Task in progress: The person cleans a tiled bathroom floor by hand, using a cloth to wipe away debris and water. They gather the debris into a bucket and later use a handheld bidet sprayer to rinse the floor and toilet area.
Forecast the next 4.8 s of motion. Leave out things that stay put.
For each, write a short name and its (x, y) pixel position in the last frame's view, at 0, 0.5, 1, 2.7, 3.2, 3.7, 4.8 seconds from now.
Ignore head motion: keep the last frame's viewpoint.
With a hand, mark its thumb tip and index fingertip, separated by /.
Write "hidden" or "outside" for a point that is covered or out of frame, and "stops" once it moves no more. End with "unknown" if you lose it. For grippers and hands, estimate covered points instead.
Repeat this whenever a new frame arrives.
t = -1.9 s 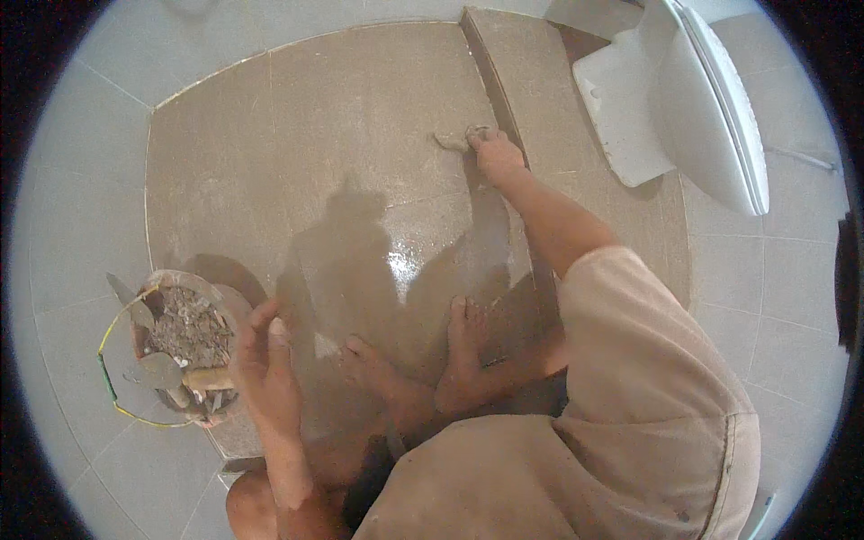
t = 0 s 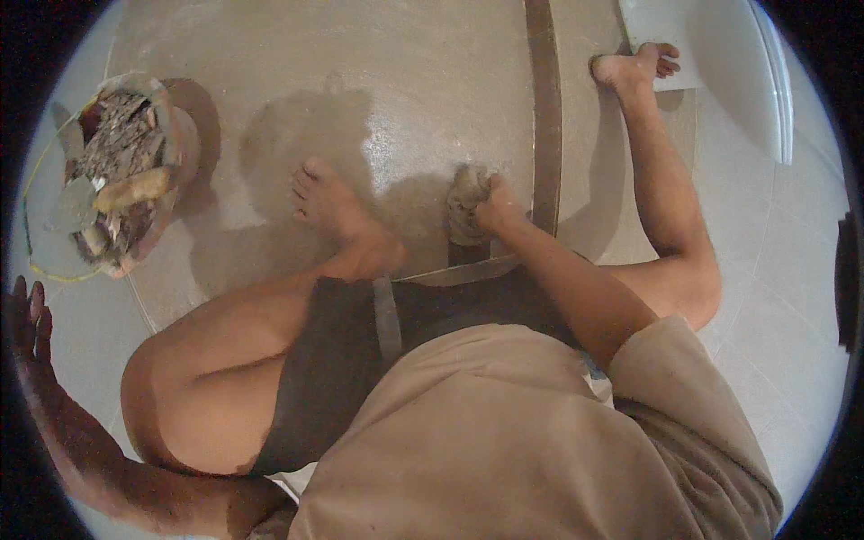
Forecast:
dirty grey-brown cloth: (467, 202) (424, 220) (523, 211) (519, 75) outside (559, 136) (498, 134)
right hand: (470, 204)/(488, 182) (439, 232)/(445, 212) (510, 205)/(524, 210) (543, 87)/(542, 84) outside (548, 163)/(556, 148) (495, 135)/(516, 114)

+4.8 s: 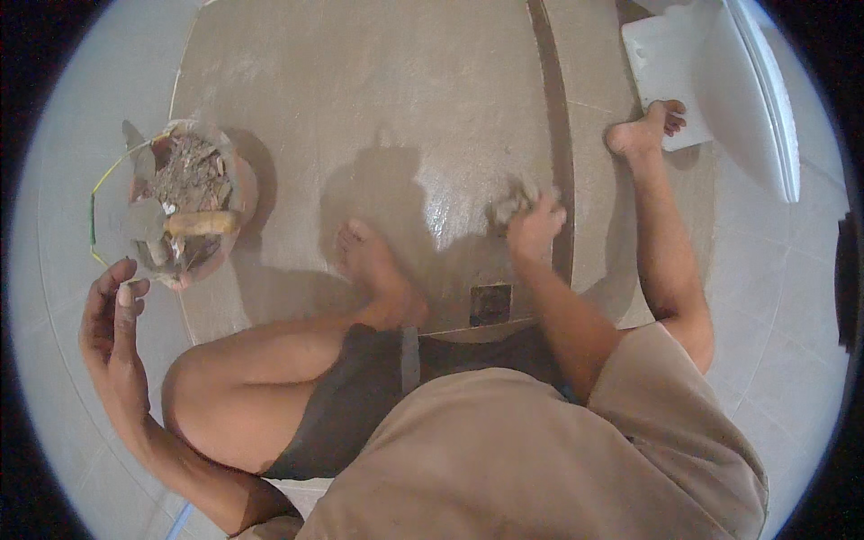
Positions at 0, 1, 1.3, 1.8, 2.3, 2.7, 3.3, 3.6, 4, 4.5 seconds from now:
dirty grey-brown cloth: (517, 208) (468, 106) (476, 94) (463, 133) (368, 133) (354, 140) (343, 168) (173, 104) (178, 113) (85, 201)
left hand: (124, 292)/(126, 266) (134, 229)/(139, 211) (130, 223)/(138, 204) (123, 243)/(130, 220) (120, 240)/(124, 220) (119, 241)/(127, 221) (64, 283)/(65, 267) (101, 170)/(97, 143) (115, 158)/(106, 139) (80, 333)/(74, 319)
right hand: (515, 209)/(533, 189) (484, 92)/(476, 96) (466, 111)/(484, 93) (457, 139)/(472, 122) (366, 150)/(373, 120) (363, 175)/(344, 152) (342, 150)/(357, 135) (182, 84)/(206, 30) (168, 11)/outside unknown

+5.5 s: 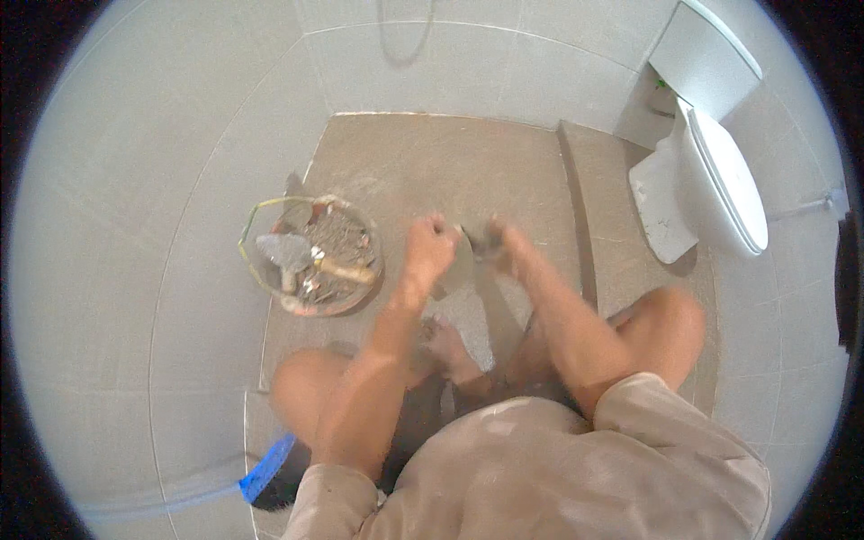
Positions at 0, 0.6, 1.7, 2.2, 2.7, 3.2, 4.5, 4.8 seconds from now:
dirty grey-brown cloth: (478, 240) (538, 207) (532, 161) (552, 190) (545, 170) (521, 149) (515, 149) (457, 137)
left hand: (455, 231)/(443, 230) (446, 200)/(433, 196) (437, 204)/(421, 190) (437, 201)/(423, 191) (434, 205)/(419, 191) (438, 207)/(424, 191) stops
right hand: (492, 213)/(489, 221) (539, 203)/(554, 199) (543, 171)/(543, 158) (554, 192)/(568, 185) (541, 175)/(549, 165) (523, 158)/(525, 144) (510, 151)/(511, 141) (460, 145)/(454, 136)

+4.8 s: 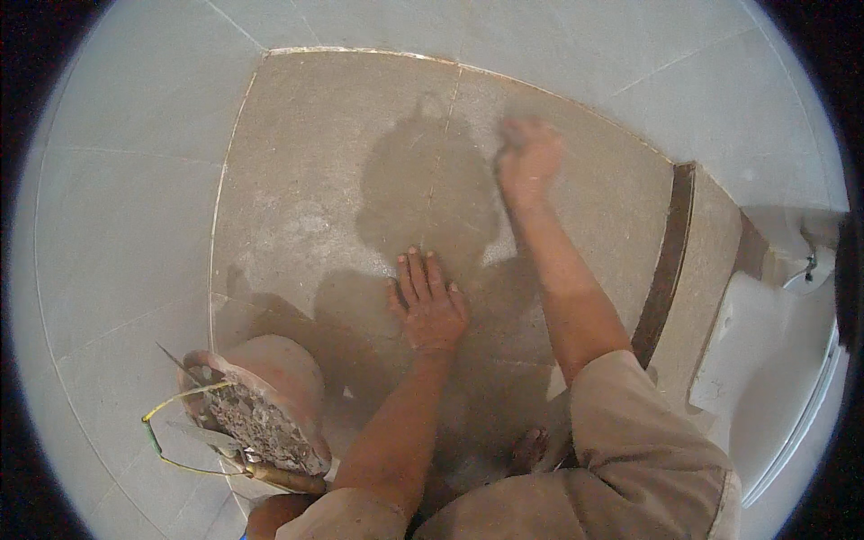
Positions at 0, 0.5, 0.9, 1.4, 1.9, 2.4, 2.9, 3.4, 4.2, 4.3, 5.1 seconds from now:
dirty grey-brown cloth: (517, 131) (388, 152) (338, 129) (240, 240) (273, 313) (303, 161) (512, 128) (324, 180) (384, 210) (377, 206) (398, 245)
left hand: (450, 287)/(428, 254) (454, 286)/(430, 254) (458, 284)/(435, 254) (465, 283)/(443, 257) (477, 289)/(456, 261) (466, 281)/(444, 252) (465, 281)/(440, 253) (459, 282)/(436, 253) (348, 292)/(312, 277) (350, 288)/(315, 272) (373, 333)/(339, 305)
right hand: (519, 149)/(513, 127) (416, 154)/(395, 137) (366, 134)/(347, 124) (273, 209)/(256, 219) (304, 290)/(285, 301) (331, 152)/(316, 136) (511, 149)/(503, 130) (345, 173)/(327, 164) (390, 210)/(378, 193) (388, 209)/(376, 192) (411, 239)/(393, 221)

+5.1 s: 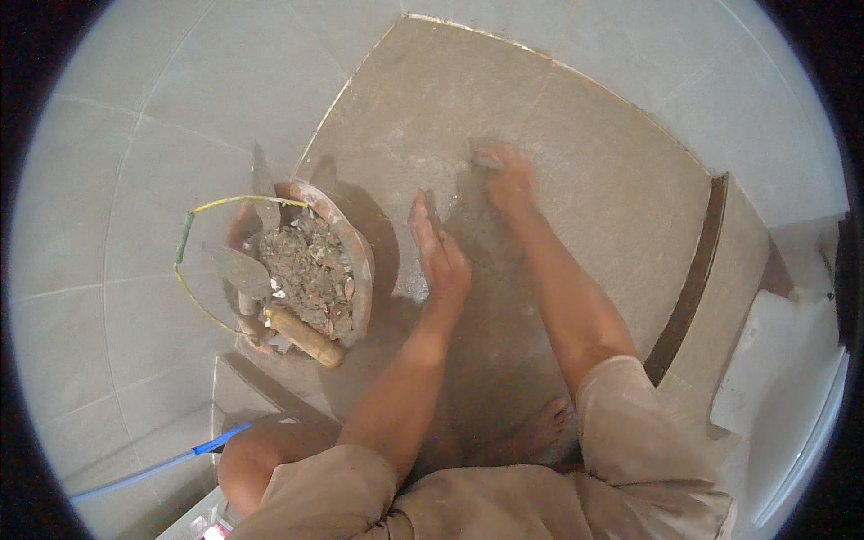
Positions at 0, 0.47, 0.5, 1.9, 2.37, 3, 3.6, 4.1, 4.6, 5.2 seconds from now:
dirty grey-brown cloth: (486, 157) (546, 193) (542, 191) (528, 230) stops
left hand: (440, 234)/(420, 196) (437, 361)/(435, 337) (443, 374)/(442, 350) (476, 404)/(467, 393) (481, 409)/(473, 391) (505, 364)/(502, 353) (517, 374)/(505, 361) (514, 377)/(510, 363) (505, 401)/(501, 385) (494, 410)/(487, 391)
right hand: (487, 176)/(477, 157) (534, 207)/(534, 183) (534, 210)/(535, 188) (467, 227)/(463, 209) (486, 243)/(475, 225) (487, 217)/(487, 203) (506, 212)/(505, 198) (518, 215)/(518, 197) (329, 241)/(325, 224) (475, 370)/(457, 350)

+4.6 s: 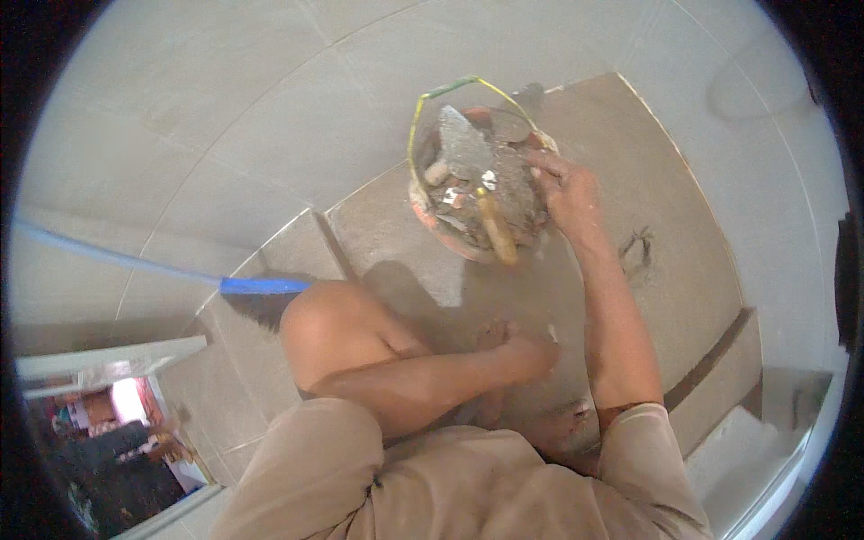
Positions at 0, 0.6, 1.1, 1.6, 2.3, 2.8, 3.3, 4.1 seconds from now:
left hand: (541, 368)/(540, 356) (532, 371)/(530, 354) (529, 371)/(531, 354) (525, 369)/(523, 359) (526, 375)/(522, 361) (526, 370)/(527, 356) (529, 368)/(526, 353) (500, 350)/(507, 335)
right hand: (541, 170)/(539, 159) (519, 339)/(516, 315) (529, 282)/(531, 254) (561, 283)/(561, 255) (580, 268)/(581, 249) (562, 276)/(564, 255) (568, 282)/(570, 275) (568, 256)/(575, 250)

